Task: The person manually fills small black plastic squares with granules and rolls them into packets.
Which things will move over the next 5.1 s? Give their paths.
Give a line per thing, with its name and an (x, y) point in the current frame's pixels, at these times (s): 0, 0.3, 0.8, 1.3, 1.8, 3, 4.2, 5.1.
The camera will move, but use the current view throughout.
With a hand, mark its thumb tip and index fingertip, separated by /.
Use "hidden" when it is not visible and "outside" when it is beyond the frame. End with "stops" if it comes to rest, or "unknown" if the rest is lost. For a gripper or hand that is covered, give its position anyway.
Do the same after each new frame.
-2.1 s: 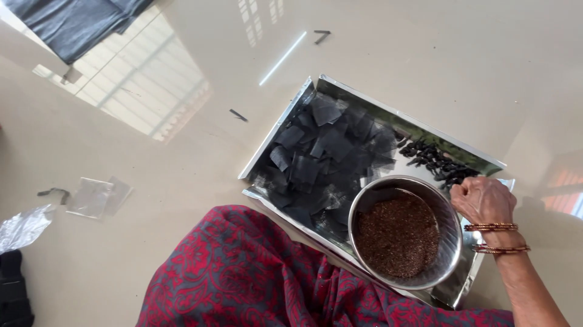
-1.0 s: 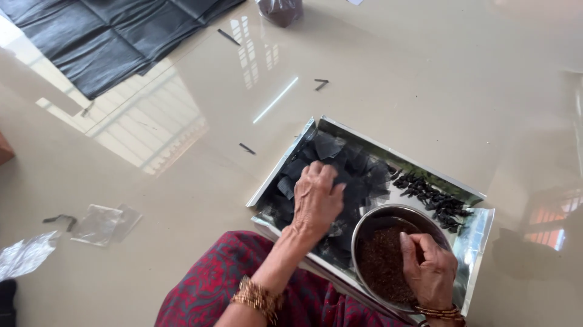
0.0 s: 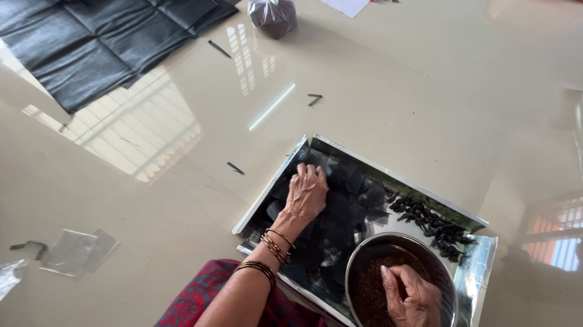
small black plastic square: (317, 162) (315, 159) (321, 176) (294, 213) (300, 239) (360, 278) (380, 283) (385, 292)
left hand: (315, 186)/(317, 166) (322, 183)/(316, 166) (319, 180)/(313, 182) (288, 214)/(288, 219) (294, 236)/(289, 232) (346, 269)/(350, 270) (369, 282)/(375, 275) (369, 287)/(378, 282)
right hand: (387, 268)/(392, 274) (387, 267)/(391, 273) (383, 264)/(387, 271) (374, 260)/(373, 271) (370, 266)/(367, 275) (370, 293)/(387, 293) (400, 282)/(396, 277) (422, 283)/(419, 282)

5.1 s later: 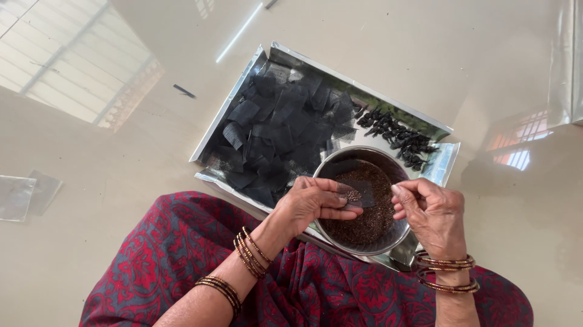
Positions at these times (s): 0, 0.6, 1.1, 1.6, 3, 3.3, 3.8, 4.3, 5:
small black plastic square: (357, 193) (354, 195) (351, 194) (345, 194) (355, 186) (356, 187) (355, 192) stops
left hand: (342, 197)/(351, 192) (337, 197)/(347, 195) (337, 197)/(345, 193) (334, 186)/(337, 203) (343, 194)/(347, 186) (347, 198)/(345, 193) (342, 196)/(344, 192) (341, 195)/(339, 191) (344, 193)/(341, 177)
right hand: (394, 188)/(391, 187) (371, 206)/(369, 193) (364, 202)/(359, 194) (358, 202)/(354, 192) (368, 202)/(367, 189) (371, 200)/(370, 188) (371, 204)/(370, 193) (370, 202)/(371, 191) (365, 200)/(368, 183)

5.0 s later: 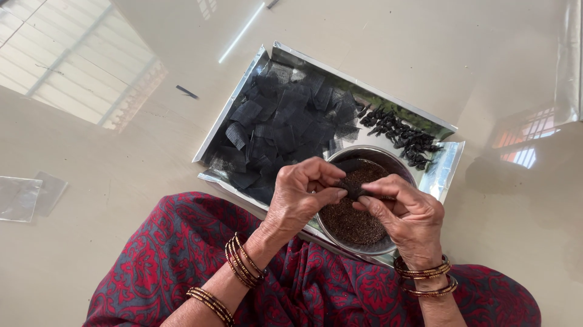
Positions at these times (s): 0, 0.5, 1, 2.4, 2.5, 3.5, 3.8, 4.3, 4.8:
small black plastic square: (353, 189) (346, 196) (345, 198) (348, 197) (351, 196) (348, 194) (350, 191) (348, 195) (354, 195)
left hand: (344, 192)/(341, 175) (335, 193)/(340, 191) (339, 199)/(342, 193) (345, 207)/(345, 198) (349, 204)/(348, 196) (338, 195)/(342, 189) (348, 197)/(345, 194) (348, 200)/(340, 195) (350, 198)/(353, 191)
right hand: (366, 199)/(369, 181) (353, 201)/(350, 192) (352, 205)/(348, 194) (355, 200)/(356, 194) (354, 197)/(355, 191) (354, 193)/(353, 186) (355, 195)/(353, 186) (352, 198)/(349, 190) (357, 194)/(356, 187)

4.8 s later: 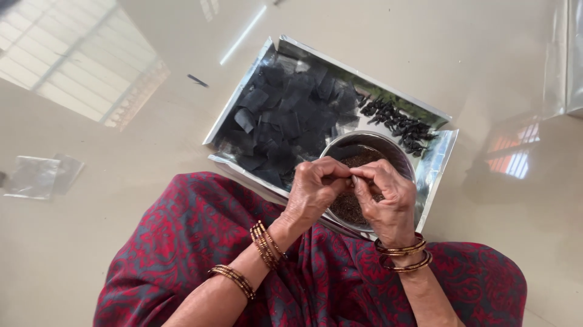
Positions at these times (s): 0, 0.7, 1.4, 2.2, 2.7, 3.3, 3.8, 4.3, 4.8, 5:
small black plastic square: (352, 177) (351, 208) (359, 213) (362, 226) (352, 227) (367, 216) (358, 222) (353, 221) (362, 213) (362, 213)
left hand: (347, 181)/(350, 175) (345, 202)/(346, 204) (351, 212)/(352, 210) (354, 226)/(350, 224) (346, 226)/(348, 224) (352, 234)/(356, 228) (349, 228)/(350, 226) (343, 229)/(346, 228) (352, 222)/(353, 220) (354, 221)/(357, 219)
right hand: (355, 176)/(354, 169) (369, 224)/(355, 196) (363, 218)/(368, 219) (367, 221)/(364, 221) (364, 247)/(362, 221) (370, 211)/(371, 223) (366, 241)/(364, 220) (362, 244)/(361, 234) (366, 209)/(367, 220) (370, 210)/(370, 218)

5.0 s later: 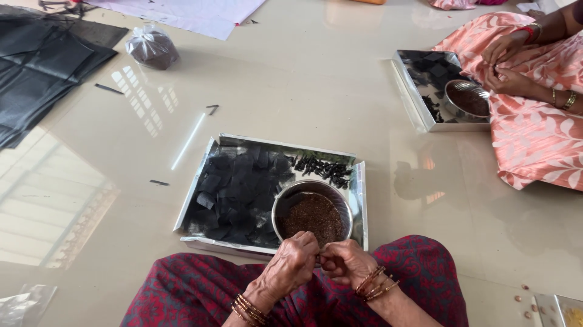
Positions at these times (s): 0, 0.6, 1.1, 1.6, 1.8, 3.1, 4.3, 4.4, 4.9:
small black plastic square: (319, 254) (313, 263) (312, 270) (313, 269) (313, 266) (318, 258) stops
left hand: (312, 261)/(313, 258) (311, 272)/(309, 267) (311, 276)/(306, 267) (312, 278)/(310, 266) (310, 272)/(314, 268) (307, 245)/(312, 245) (320, 261)/(323, 251) (316, 255)/(320, 255) (316, 266)/(319, 265)
right hand: (326, 252)/(329, 259) (331, 285)/(318, 262) (324, 294)/(317, 273) (326, 294)/(317, 272) (327, 289)/(317, 265) (327, 264)/(327, 257) (326, 259)/(328, 262) (326, 265)/(328, 262) (322, 268)/(326, 267)

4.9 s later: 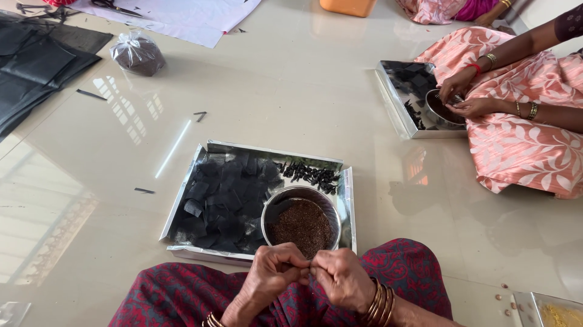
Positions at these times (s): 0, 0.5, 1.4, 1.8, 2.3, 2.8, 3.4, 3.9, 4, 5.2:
small black plastic square: (310, 265) (308, 256) (298, 255) (292, 267) (297, 259) (343, 196) (345, 208) hidden hidden hidden
small black plastic square: hidden hidden hidden hidden hidden hidden (221, 238) (221, 238) (224, 238) (279, 249)
left hand: (306, 272)/(309, 271) (301, 256)/(304, 252) (291, 247)/(294, 261) (289, 266)/(290, 266) (292, 259)/(292, 259) (245, 231)/(245, 212) (218, 254)/(213, 249) (217, 258)/(214, 252) (229, 256)/(219, 251) (267, 259)/(269, 251)
right hand: (312, 274)/(316, 273) (312, 256)/(315, 263) (308, 273)/(307, 262) (293, 273)/(296, 272) (301, 256)/(300, 263) (349, 196)/(354, 203) (352, 207)/(354, 210) (342, 197)/(342, 196) (324, 206)/(325, 207) (291, 240)/(291, 243)

